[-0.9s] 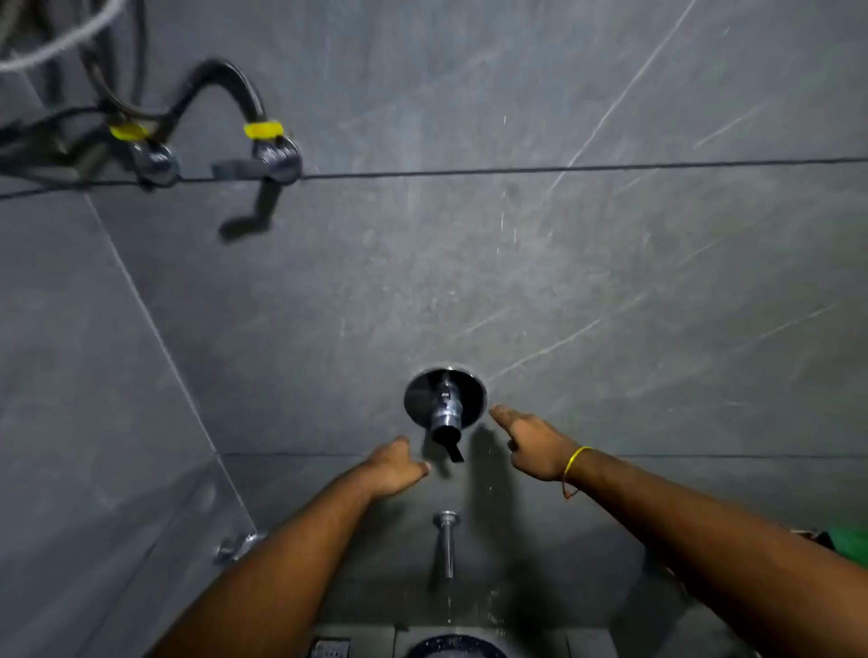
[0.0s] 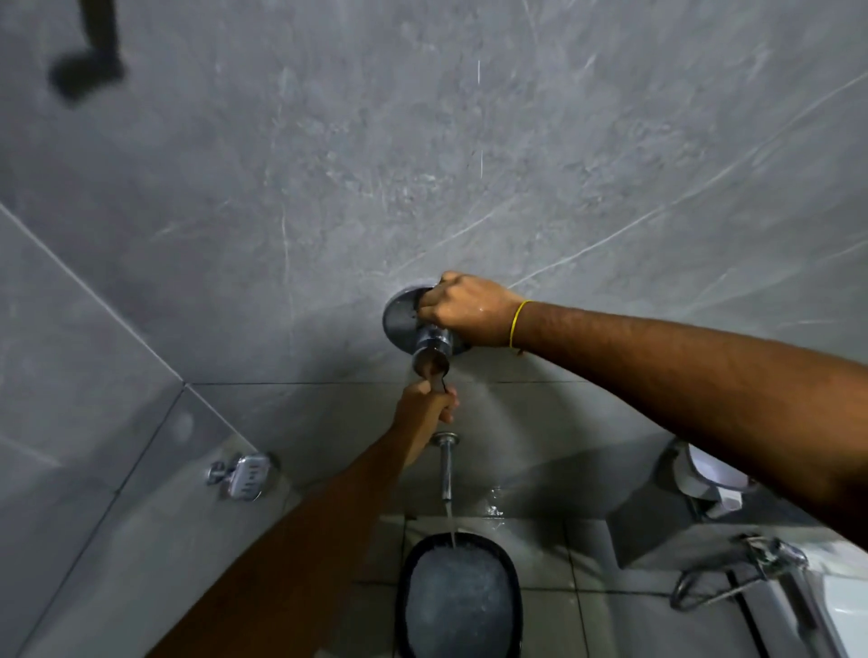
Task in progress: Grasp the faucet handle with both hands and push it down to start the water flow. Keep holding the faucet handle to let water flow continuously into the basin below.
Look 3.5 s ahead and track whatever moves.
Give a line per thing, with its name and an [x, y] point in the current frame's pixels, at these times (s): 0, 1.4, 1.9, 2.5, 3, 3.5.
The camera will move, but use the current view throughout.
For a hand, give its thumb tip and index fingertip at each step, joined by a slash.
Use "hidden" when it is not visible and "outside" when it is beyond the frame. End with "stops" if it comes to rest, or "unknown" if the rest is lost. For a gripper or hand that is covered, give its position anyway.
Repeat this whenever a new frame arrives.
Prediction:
right hand: [445, 323]/[430, 319] [438, 320]/[420, 315] [438, 321]/[420, 313] [439, 320]/[430, 322] [447, 306]/[444, 309] [448, 313]/[451, 316]

